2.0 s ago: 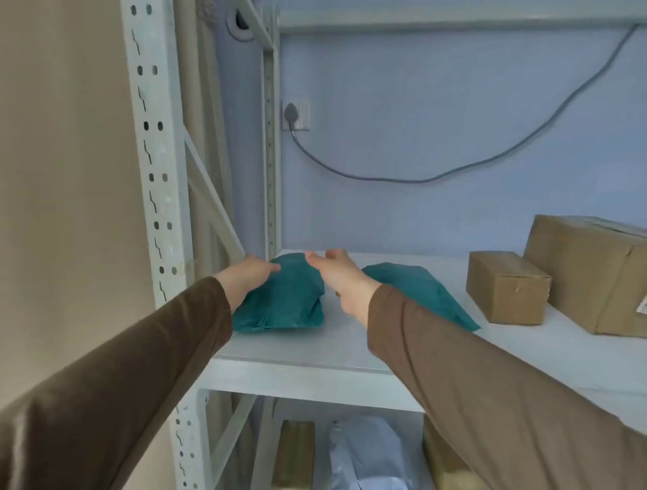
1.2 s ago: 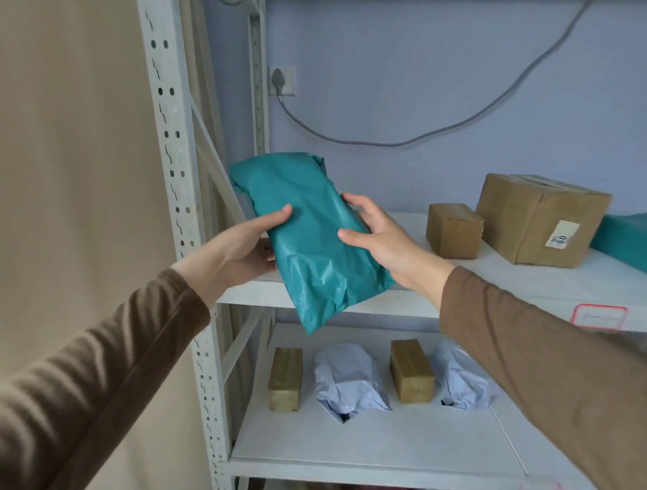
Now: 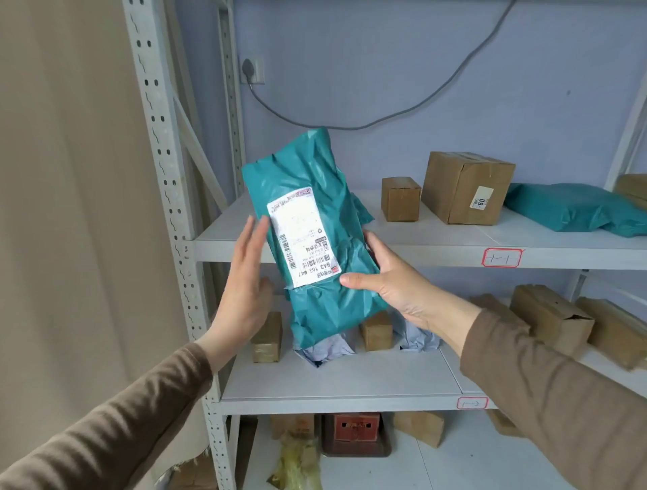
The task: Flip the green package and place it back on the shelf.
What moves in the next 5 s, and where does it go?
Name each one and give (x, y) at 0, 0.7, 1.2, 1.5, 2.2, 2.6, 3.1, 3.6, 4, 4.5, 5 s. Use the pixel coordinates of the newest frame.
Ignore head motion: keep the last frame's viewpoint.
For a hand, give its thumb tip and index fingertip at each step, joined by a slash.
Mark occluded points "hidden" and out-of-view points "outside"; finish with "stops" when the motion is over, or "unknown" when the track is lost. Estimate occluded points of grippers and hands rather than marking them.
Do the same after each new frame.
green plastic mailer package: (311, 239) (269, 201) (260, 208) stops
green plastic mailer package: (327, 193) (327, 193) (327, 193) (327, 193) (329, 193) (343, 198) (433, 276) (427, 231) (361, 203) (343, 206) (351, 208)
left hand: (271, 278)/(273, 221) (262, 214)/(259, 208) (249, 210)/(232, 202) (298, 179)/(288, 167) (336, 205)/(339, 203) (362, 227)/(355, 214) (392, 271)/(398, 229) (376, 227)/(372, 217) (341, 213)/(328, 197) (330, 204)/(308, 191) (397, 173)/(382, 176)
right hand: (338, 280)/(343, 232) (288, 212)/(286, 203) (273, 215)/(278, 202) (326, 182)/(333, 169) (369, 206)/(361, 181) (407, 208)/(401, 187) (453, 244)/(431, 242) (440, 241)/(447, 216) (377, 212)/(373, 199) (364, 217)/(358, 205) (422, 172)/(429, 169)

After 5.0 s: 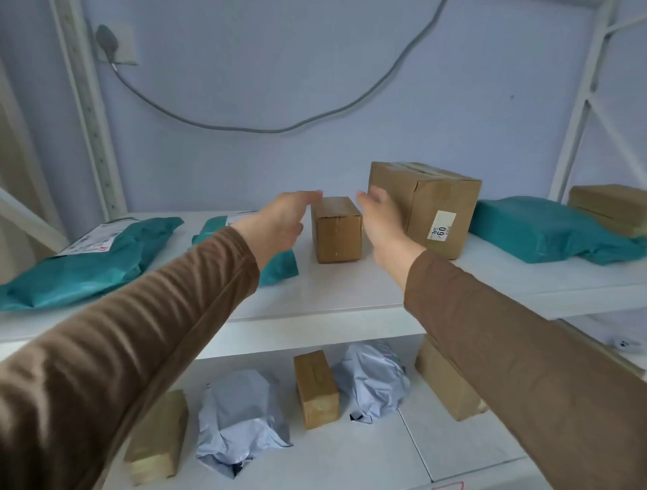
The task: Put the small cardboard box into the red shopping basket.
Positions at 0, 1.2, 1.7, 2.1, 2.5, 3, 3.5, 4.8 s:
small cardboard box: (337, 229) (629, 350) (591, 387) (621, 388) (577, 413) outside outside outside
left hand: (323, 195)/(305, 198) outside/(626, 359) (567, 395)/(552, 392) (635, 475)/(529, 368) (501, 376)/(528, 396) (612, 416)/(582, 407) outside outside
right hand: (359, 193)/(368, 187) outside/(547, 352) (605, 466)/(635, 349) outside/(620, 353) outside/(589, 377) outside outside outside

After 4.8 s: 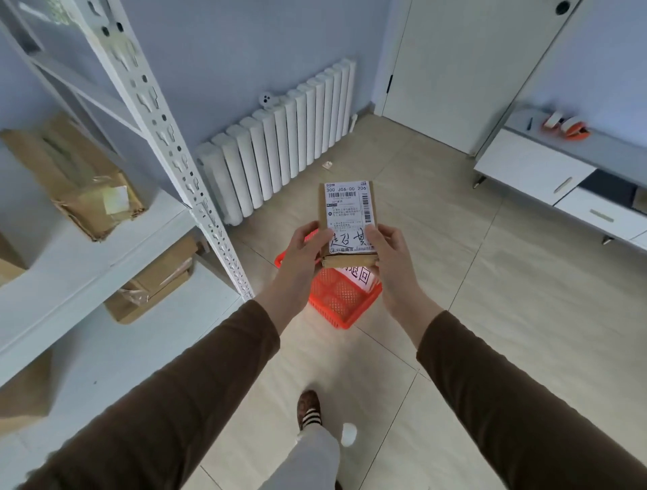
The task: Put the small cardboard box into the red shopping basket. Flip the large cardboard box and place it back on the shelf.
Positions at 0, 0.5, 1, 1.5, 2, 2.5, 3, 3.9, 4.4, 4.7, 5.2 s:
small cardboard box: (349, 222) (362, 174) (351, 214) (325, 258) (311, 274) (306, 278) (310, 272) (310, 272) hidden hidden hidden
left hand: (331, 234)/(324, 226) (349, 189)/(341, 191) (348, 229)/(335, 232) (326, 269)/(328, 271) (312, 282)/(314, 283) (306, 285)/(307, 289) (315, 278)/(314, 284) (180, 142)/(189, 151) unknown
right hand: (366, 231)/(368, 232) (371, 183)/(371, 188) (356, 217)/(356, 220) (331, 258)/(331, 261) (315, 276)/(315, 277) (311, 280)/(309, 280) (321, 266)/(321, 263) (232, 118)/(212, 128) unknown

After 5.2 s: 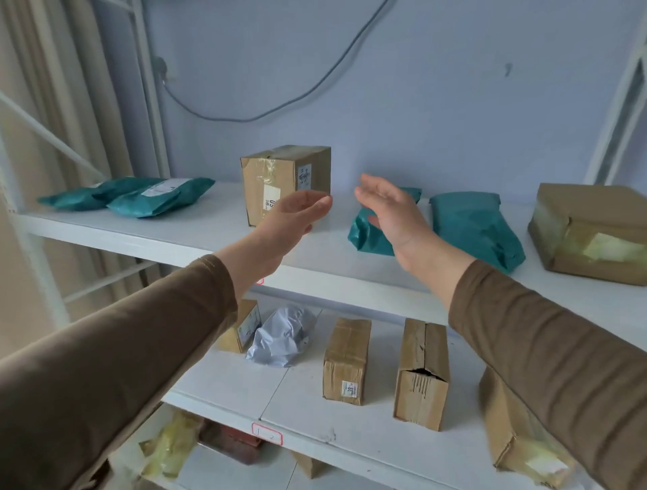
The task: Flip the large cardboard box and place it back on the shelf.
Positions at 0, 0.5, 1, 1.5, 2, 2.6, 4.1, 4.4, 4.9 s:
large cardboard box: (286, 180) (286, 180) (284, 186) (271, 166) (301, 247) (222, 234) (252, 265) (256, 250) (243, 208)
left hand: (328, 200)/(330, 204) (255, 141)/(243, 131) (262, 155)/(270, 164) (205, 194)/(218, 153) (147, 235)/(157, 164) (137, 215)/(217, 237) (172, 247)/(228, 263) (171, 233)/(216, 251) (168, 211)/(201, 215)
right hand: (354, 191)/(358, 179) (297, 145)/(307, 152) (285, 156)/(284, 165) (266, 188)/(287, 176) (357, 309)/(316, 298) (158, 275)/(207, 222) (214, 269)/(229, 275) (221, 271)/(236, 267) (239, 201)/(243, 215)

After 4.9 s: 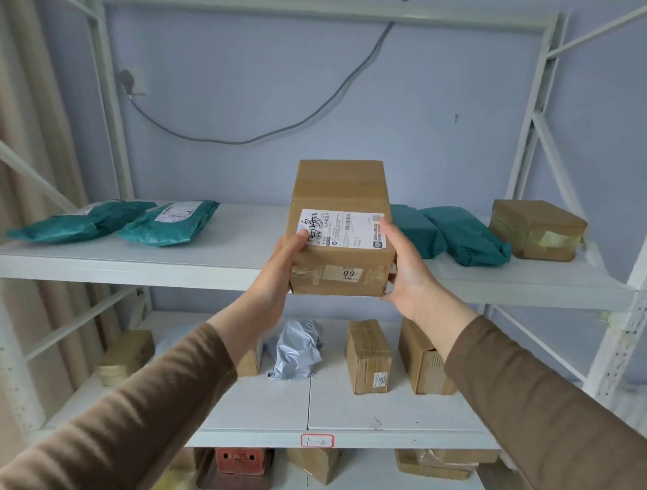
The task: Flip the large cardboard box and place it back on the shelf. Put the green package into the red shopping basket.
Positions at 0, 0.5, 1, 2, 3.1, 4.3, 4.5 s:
large cardboard box: (340, 228) (290, 218) (272, 217) (267, 215) stops
long green plastic mailer package: (416, 230) (416, 230) (416, 230) (411, 235) (432, 247) (506, 273) (550, 296)
left hand: (307, 234)/(315, 236) (269, 197)/(272, 212) (244, 185)/(236, 204) (406, 223)/(408, 228) (457, 275)/(476, 278) (559, 333)/(510, 297) (622, 391)/(568, 338)
right hand: (379, 223)/(365, 233) (315, 198)/(305, 210) (293, 193)/(299, 209) (419, 219)/(424, 226) (518, 281)/(498, 273) (575, 337)/(558, 317) (635, 370)/(617, 346)

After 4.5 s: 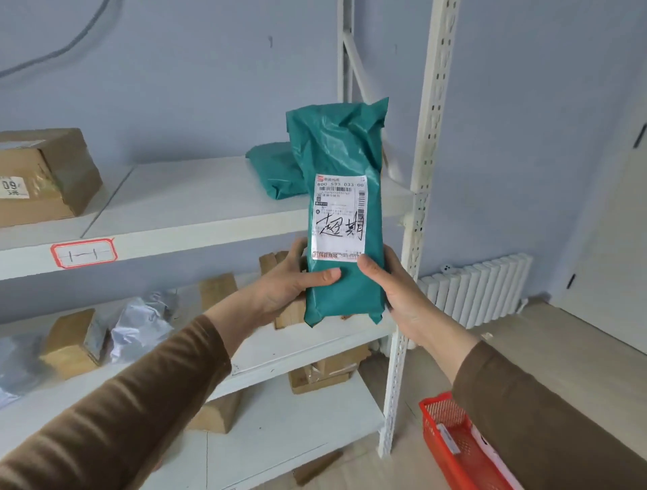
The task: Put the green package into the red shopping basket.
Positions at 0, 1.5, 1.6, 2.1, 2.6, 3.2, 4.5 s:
long green plastic mailer package: (341, 210) (556, 374) (547, 374) (510, 389) (479, 409) (462, 430) (507, 391)
left hand: (344, 278)/(327, 244) (573, 408)/(542, 383) (563, 406)/(534, 384) (523, 412)/(504, 403) (493, 433)/(480, 424) (475, 451)/(472, 453) (478, 380)/(476, 384)
right hand: (352, 257)/(358, 241) (580, 392)/(573, 397) (570, 390)/(564, 395) (528, 397)/(523, 405) (495, 422)/(491, 422) (471, 436)/(468, 435) (488, 372)/(485, 375)

